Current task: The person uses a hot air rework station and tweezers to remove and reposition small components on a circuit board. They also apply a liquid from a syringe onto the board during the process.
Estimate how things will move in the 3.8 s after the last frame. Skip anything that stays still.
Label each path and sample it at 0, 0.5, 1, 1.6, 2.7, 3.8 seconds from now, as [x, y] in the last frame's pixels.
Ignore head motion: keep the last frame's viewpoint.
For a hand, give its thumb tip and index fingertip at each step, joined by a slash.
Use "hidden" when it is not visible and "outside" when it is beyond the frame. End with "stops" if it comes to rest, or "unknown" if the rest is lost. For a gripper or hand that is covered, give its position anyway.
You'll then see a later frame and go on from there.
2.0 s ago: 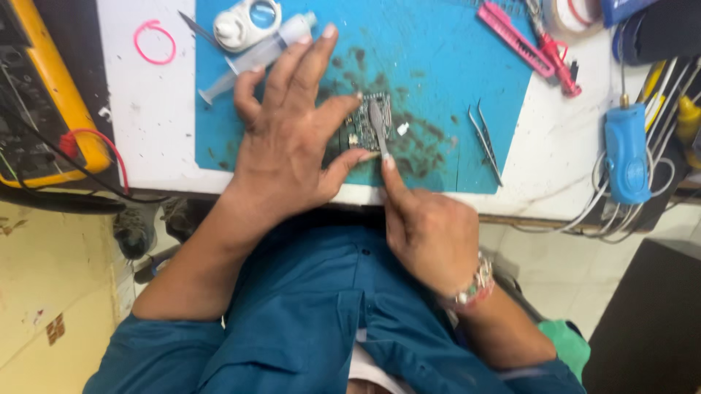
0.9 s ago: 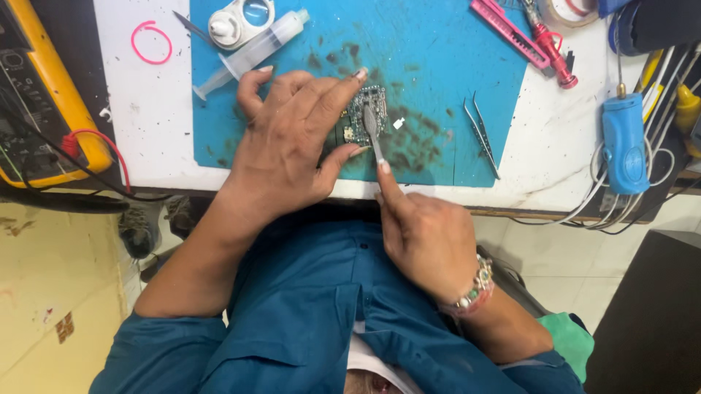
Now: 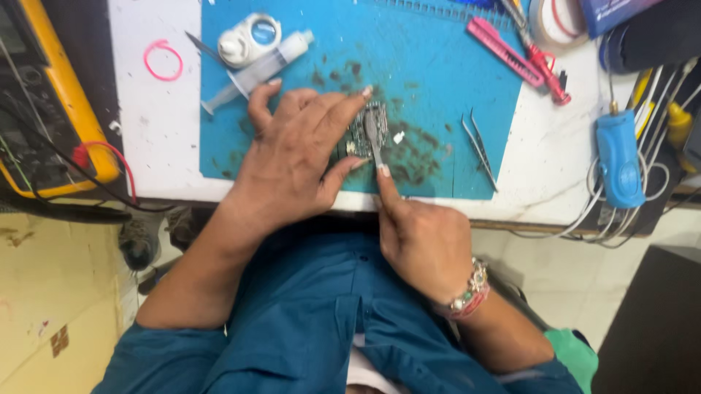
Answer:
grey cleaning toothbrush: [379, 163] [379, 158] [381, 158] [382, 168] [383, 172] [555, 107]
right hand: [382, 206]/[381, 167] [379, 201]/[380, 160] [383, 205]/[379, 168] [385, 217]/[383, 175] [383, 207]/[378, 163] [543, 152]/[563, 132]

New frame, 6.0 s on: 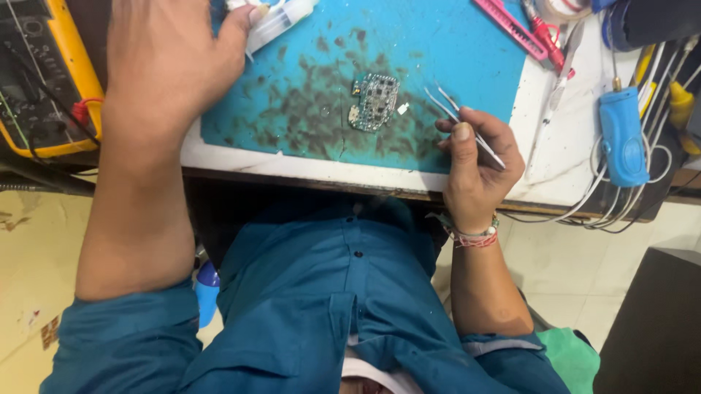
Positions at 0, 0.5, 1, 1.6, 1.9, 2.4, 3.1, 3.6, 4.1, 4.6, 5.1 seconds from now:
curved metal tweezers: [466, 126] [464, 145] [476, 130] [457, 128] [447, 130] [435, 132] [424, 139] stops
white magnifying loupe: [245, 5] outside [287, 35] [355, 108] [371, 108] [371, 106] [371, 102] [373, 98] [372, 94] [372, 89] [372, 82]
right hand: [461, 129]/[464, 114] [466, 141]/[469, 128] [478, 133]/[476, 113] [455, 129]/[457, 112] [439, 130]/[450, 114] [430, 134]/[440, 124] [413, 136]/[421, 127] stops

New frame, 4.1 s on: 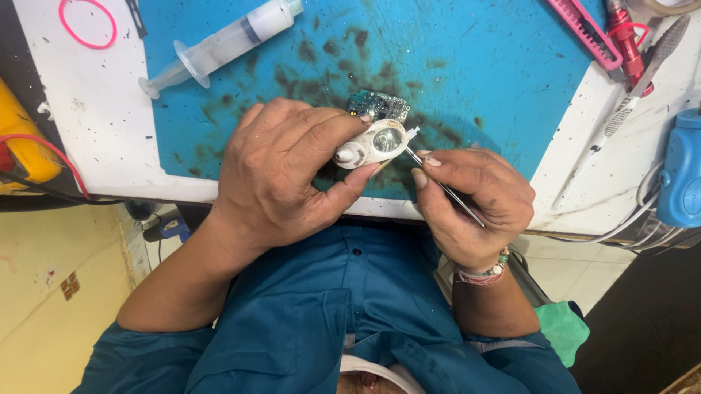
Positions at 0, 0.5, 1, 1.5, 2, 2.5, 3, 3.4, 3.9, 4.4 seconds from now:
curved metal tweezers: [436, 176] [438, 182] [438, 179] [445, 177] [459, 167] [488, 157] [487, 165] [493, 172] [401, 256] [344, 245]
white magnifying loupe: [372, 143] [371, 145] [371, 145] [371, 146] [337, 142] [253, 257] stops
black and yellow hot air gun: hidden hidden hidden hidden hidden hidden hidden outside [85, 140] [347, 257]
left hand: [377, 166]/[360, 121] [376, 167]/[358, 125] [376, 168]/[359, 126] [377, 168]/[359, 126] [336, 120]/[302, 81] [342, 156]/[319, 136] [124, 222]/[77, 202] outside [103, 257]/[52, 239] [328, 335]/[310, 321]
right hand: [420, 172]/[431, 163] [425, 175]/[433, 166] [423, 172]/[433, 165] [431, 168]/[442, 160] [446, 162]/[463, 153] [482, 161]/[490, 141] [488, 172]/[497, 140] [479, 179]/[483, 145] [379, 245]/[383, 263] [312, 258]/[294, 297]

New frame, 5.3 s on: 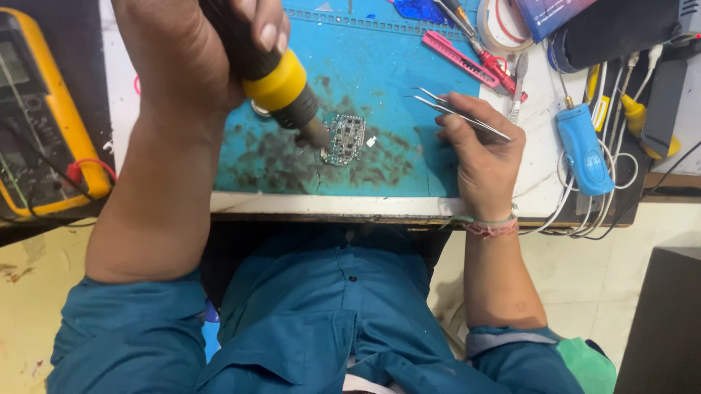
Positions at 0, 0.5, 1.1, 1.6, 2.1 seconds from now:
curved metal tweezers: [462, 114] [451, 109] stops
black and yellow hot air gun: [254, 53] [260, 68] [266, 60] [268, 59] [271, 49]
left hand: outside/[222, 18] outside/[241, 33] outside/[247, 30] outside/[250, 30] outside/[247, 21]
right hand: [450, 118]/[455, 97] [436, 114]/[446, 100] unknown

